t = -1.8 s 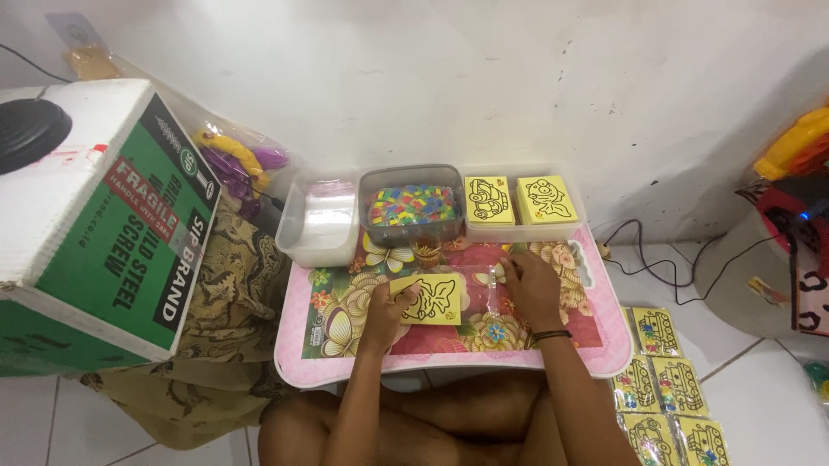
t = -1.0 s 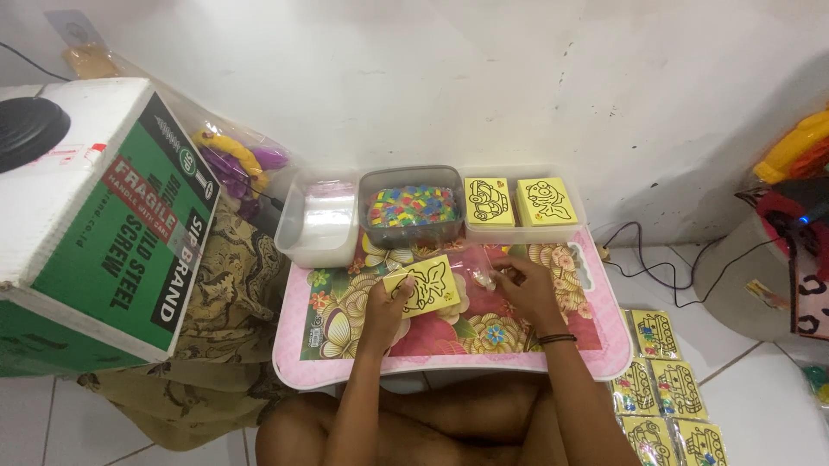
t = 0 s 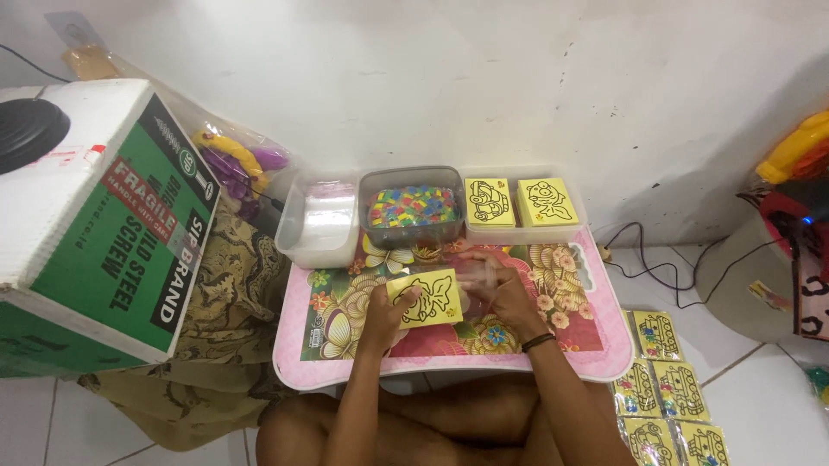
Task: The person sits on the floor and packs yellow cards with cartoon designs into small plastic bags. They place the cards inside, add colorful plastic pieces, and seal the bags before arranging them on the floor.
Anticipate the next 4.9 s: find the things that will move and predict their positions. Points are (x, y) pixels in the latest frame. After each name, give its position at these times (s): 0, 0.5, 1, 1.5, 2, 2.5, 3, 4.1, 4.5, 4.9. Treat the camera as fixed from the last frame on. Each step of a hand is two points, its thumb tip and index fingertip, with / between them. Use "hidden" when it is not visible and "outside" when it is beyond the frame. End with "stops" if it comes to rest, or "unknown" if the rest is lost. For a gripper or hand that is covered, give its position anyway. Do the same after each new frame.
yellow card with fish drawing: (425, 299) (430, 300) (429, 297) (427, 296) (429, 297) (430, 300) (431, 301) (435, 283) (443, 286) (411, 265)
small clear plastic bag: (460, 281) (460, 286) (457, 292) (455, 291) (457, 292) (457, 296) (452, 298) (444, 277) (447, 278) (411, 258)
left hand: (424, 279)/(414, 287) (429, 288)/(422, 303) (422, 279)/(416, 292) (423, 282)/(416, 293) (425, 282)/(417, 299) (427, 285)/(419, 301) (428, 287)/(422, 303) (426, 282)/(428, 289) (434, 297)/(434, 295) (405, 273)/(406, 266)
right hand: (460, 285)/(459, 276) (452, 289)/(451, 270) (455, 287)/(457, 275) (457, 285)/(457, 276) (453, 294)/(450, 281) (450, 301)/(446, 287) (450, 298)/(440, 286) (463, 278)/(462, 287) (479, 266)/(473, 280) (478, 266)/(473, 256)

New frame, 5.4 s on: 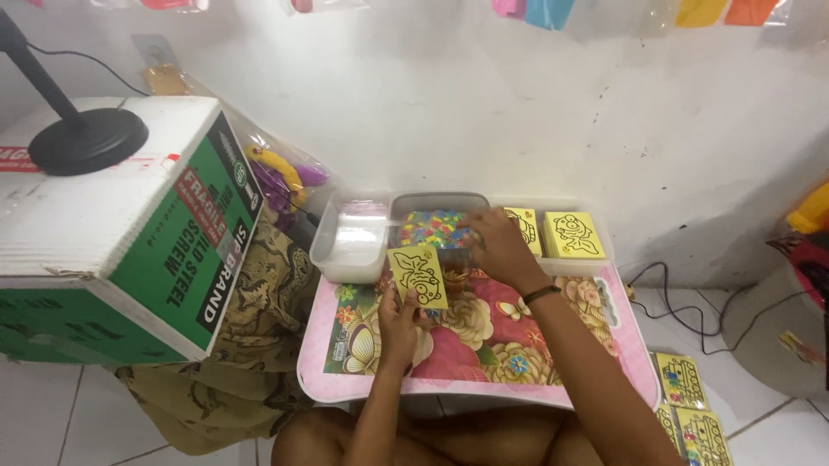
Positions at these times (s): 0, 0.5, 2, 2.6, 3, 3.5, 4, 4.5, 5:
yellow card with fish drawing: (418, 277) (426, 280) (460, 317) (463, 325) (462, 324) (459, 318) stops
small clear plastic bag: (417, 271) (426, 274) (467, 309) (472, 316) (471, 317) (468, 310) stops
small bunch of colorful plastic pieces: hidden (448, 237) (513, 285) (478, 319) (474, 323) (471, 314) (471, 319) (469, 325) (467, 326)
left hand: (412, 289)/(414, 281) (417, 292)/(420, 288) (447, 319)/(449, 313) (455, 323)/(456, 321) (451, 321)/(452, 314) (447, 316)/(449, 310) stops
right hand: (465, 238)/(459, 229) (447, 237)/(446, 234) (536, 280)/(534, 275) (504, 299)/(507, 290) (497, 300)/(501, 307) (539, 277)/(501, 280) (533, 280)/(506, 289) (524, 283)/(493, 290) (491, 312)/(490, 305)

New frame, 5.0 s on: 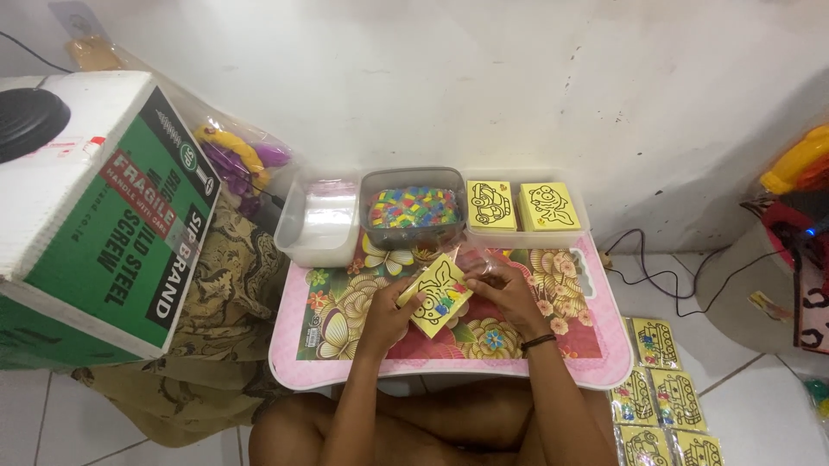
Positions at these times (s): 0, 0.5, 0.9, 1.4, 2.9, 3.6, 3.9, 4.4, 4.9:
yellow card with fish drawing: (435, 296) (437, 294) (436, 295) (439, 287) (439, 273) (447, 295) (448, 300) (448, 305) (453, 318)
small clear plastic bag: (443, 287) (445, 285) (444, 286) (444, 278) (437, 264) (444, 282) (446, 288) (444, 295) (449, 310)
small bunch of colorful plastic pieces: (444, 304) (442, 305) (439, 310) (446, 303) (450, 281) (455, 307) (455, 314) (454, 318) (458, 331)
left hand: (423, 294)/(427, 288) (422, 293)/(425, 284) (421, 293)/(425, 283) (426, 289)/(426, 285) (433, 292)/(428, 281) (421, 287)/(419, 281) (420, 285)/(420, 281) (416, 286)/(421, 271) (418, 292)/(425, 284)
right hand: (469, 289)/(467, 282) (474, 276)/(468, 286) (468, 283)/(462, 287) (467, 287)/(485, 241) (455, 298)/(463, 240) (464, 290)/(461, 281) (468, 283)/(477, 238) (465, 288)/(461, 260) (465, 287)/(464, 275)

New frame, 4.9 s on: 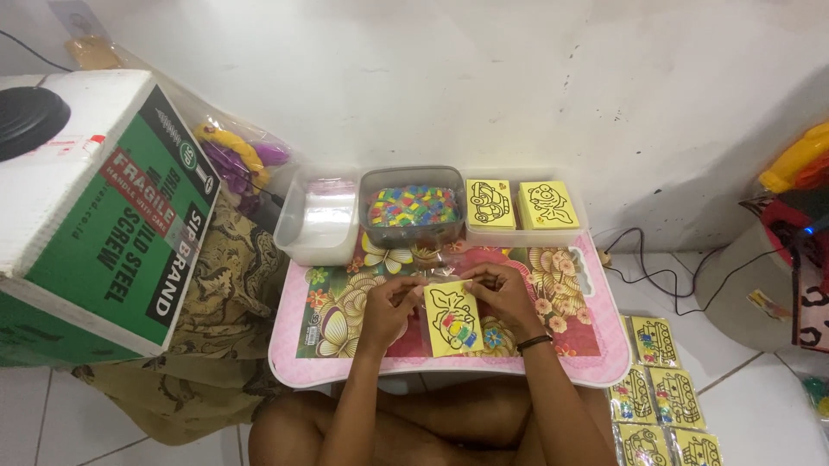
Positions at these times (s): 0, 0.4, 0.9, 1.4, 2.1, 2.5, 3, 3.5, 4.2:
left hand: (418, 292)/(425, 283) (420, 295)/(425, 290) (419, 290)/(427, 280) (415, 287)/(422, 286) (422, 286)/(428, 292) (421, 286)/(426, 293) (420, 285)/(423, 303) (421, 284)/(425, 306) (416, 276)/(414, 309)
right hand: (465, 287)/(463, 275) (467, 284)/(466, 286) (462, 290)/(462, 283) (463, 288)/(468, 288) (472, 275)/(472, 276) (468, 279)/(467, 289) (468, 280)/(473, 298) (464, 286)/(458, 279) (462, 287)/(465, 288)

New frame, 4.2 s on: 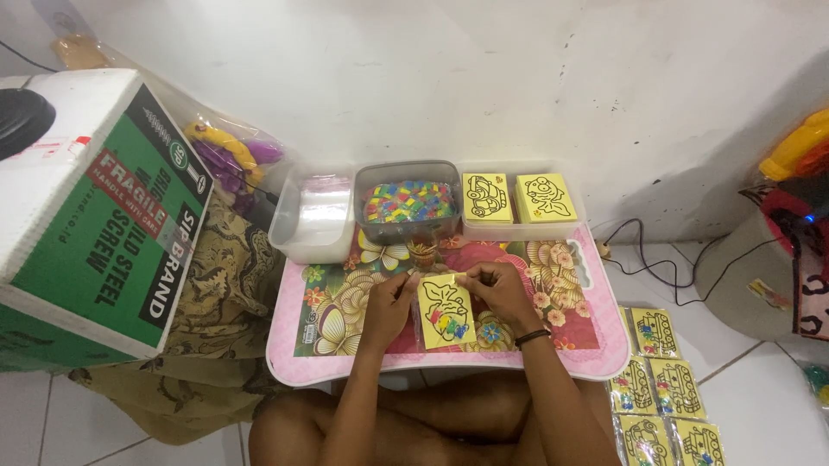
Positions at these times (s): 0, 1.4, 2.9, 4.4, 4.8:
yellow card with fish drawing: (447, 311) (457, 296) (753, 389) (664, 421) (666, 422)
small clear plastic bag: (444, 311) (455, 297) (751, 390) (662, 421) (663, 422)
small bunch of colorful plastic pieces: (448, 325) (461, 314) (751, 413) hidden hidden
left hand: (412, 271)/(412, 304) (413, 281)/(421, 297) (436, 273)/(438, 287) (425, 277)/(427, 292) (424, 278)/(426, 291)
right hand: (460, 281)/(463, 282) (472, 267)/(469, 263) (796, 384)/(788, 381) (687, 405)/(685, 411) (652, 407)/(665, 400)

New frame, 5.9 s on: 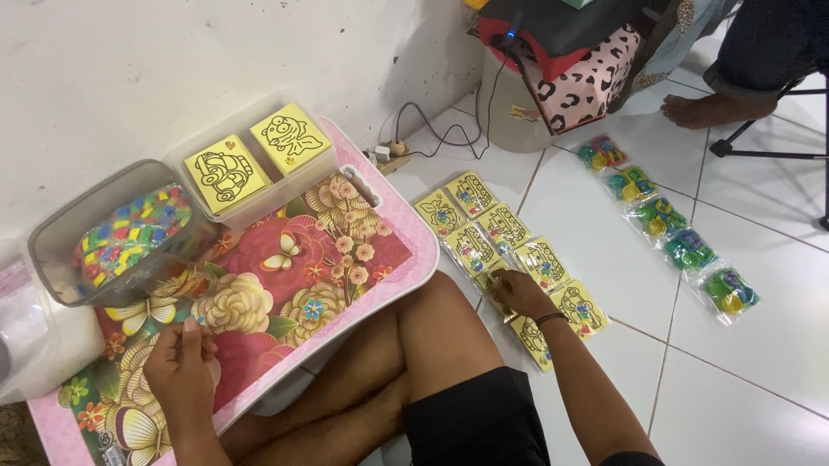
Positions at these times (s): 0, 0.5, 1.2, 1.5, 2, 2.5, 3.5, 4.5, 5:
right hand: (498, 287)/(493, 276) (486, 300)/(490, 274) (503, 291)/(499, 280) (504, 290)/(500, 281) (496, 291)/(496, 273) (501, 293)/(502, 272) (502, 287)/(497, 280) (463, 265)/(472, 245) (472, 257)/(474, 259)

